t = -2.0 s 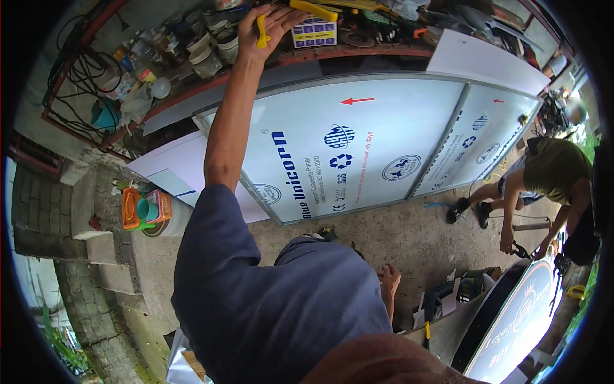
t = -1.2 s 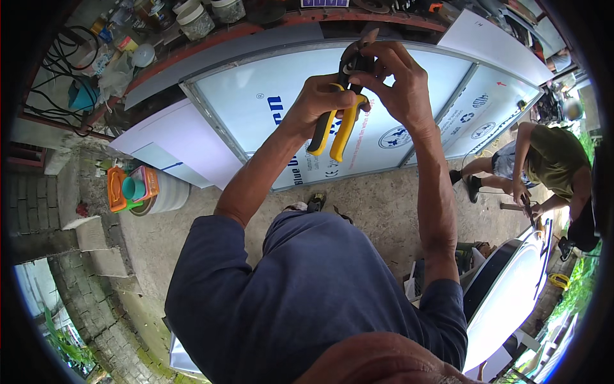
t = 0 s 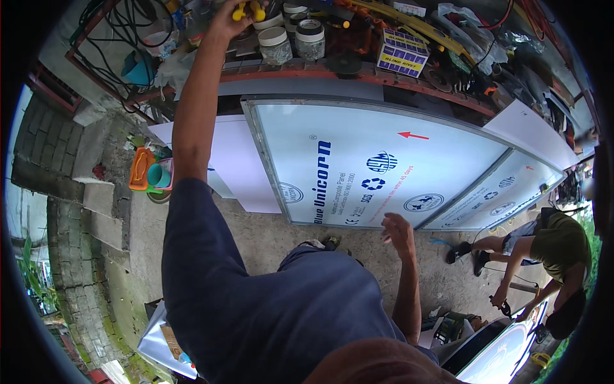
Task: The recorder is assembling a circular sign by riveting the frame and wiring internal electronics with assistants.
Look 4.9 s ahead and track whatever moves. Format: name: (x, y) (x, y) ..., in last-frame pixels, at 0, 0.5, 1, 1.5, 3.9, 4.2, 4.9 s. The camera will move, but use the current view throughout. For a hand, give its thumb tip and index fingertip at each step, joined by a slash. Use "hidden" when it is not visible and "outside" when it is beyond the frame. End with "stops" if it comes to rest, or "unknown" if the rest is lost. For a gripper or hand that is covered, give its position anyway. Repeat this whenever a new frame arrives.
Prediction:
yellow-handled metal snips: (248, 11) (267, 0) (266, 8) (274, 12) hidden hidden hidden
left hand: outside outside/(264, 1) outside/(263, 3) (266, 14)/(265, 14) unknown
right hand: (386, 221)/(385, 216) (398, 260)/(397, 259) (392, 266)/(391, 265) (384, 272)/(380, 275) (373, 332)/(371, 330) (368, 337)/(366, 335) (374, 369)/(372, 365)

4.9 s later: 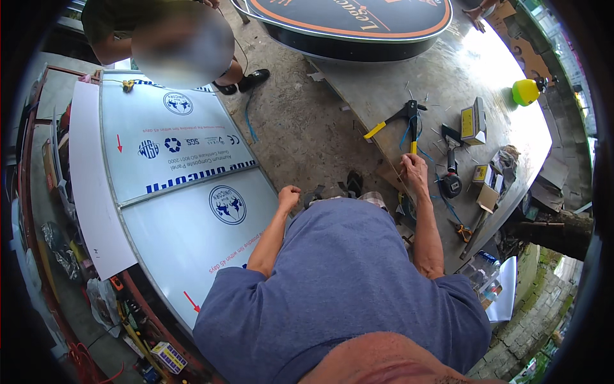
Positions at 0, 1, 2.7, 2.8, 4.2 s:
left hand: (299, 190)/(300, 191) (321, 197)/(321, 196) (319, 206)/(320, 208) stops
right hand: (405, 155)/(403, 157) (395, 178)/(392, 182) (390, 173)/(390, 178) (390, 173)/(390, 178) unknown

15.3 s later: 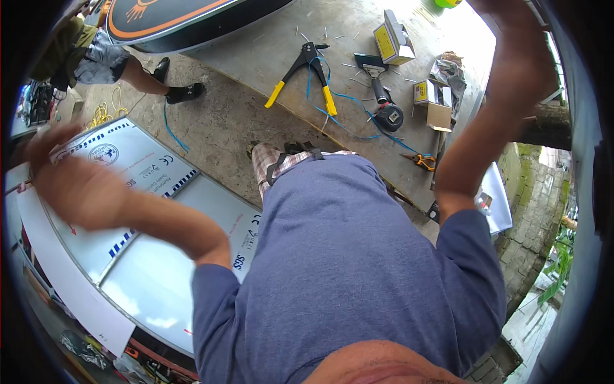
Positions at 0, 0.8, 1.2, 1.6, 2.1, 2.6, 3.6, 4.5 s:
black rivet gun with yellow grips: (307, 62) (306, 60) (271, 39) (258, 27) (261, 27) (264, 30) (273, 41) (277, 42)
silver blind rivet: hidden hidden (327, 37) (326, 37) (298, 1) (285, 1) hidden hidden
left hand: (60, 192)/(45, 180) (284, 86)/(280, 80) (253, 71)/(248, 67) (240, 60)/(242, 58) (240, 57)/(254, 56) (243, 59)/(258, 58) (247, 66)/(256, 65) (259, 60)/(257, 63)

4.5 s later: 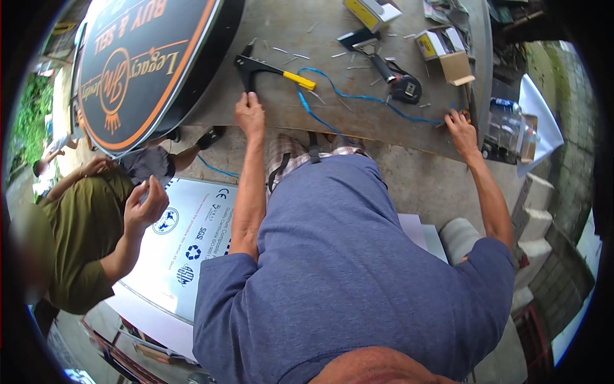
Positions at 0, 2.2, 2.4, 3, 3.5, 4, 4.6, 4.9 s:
long blue plastic strap: (350, 96) (365, 75) (397, 77) (540, 146) (546, 99) (481, 88) hidden hidden
small orange-handled cutters: (460, 117) (102, 187) (102, 187) (102, 187) hidden hidden hidden hidden
left hand: (252, 92)/(252, 94) (272, 119)/(271, 126) (273, 117)/(270, 126) (265, 127)/(269, 134) (299, 178)/(294, 180) (310, 184)/(303, 186) (309, 187)/(304, 188) (298, 187)/(297, 186)
right hand: (453, 125)/(449, 116) (382, 82)/(386, 78) (460, 86)/(461, 82) (581, 189)/(583, 179) (569, 117)/(569, 110) (485, 122)/(484, 120) (490, 125)/(490, 123) (394, 104)/(395, 105)

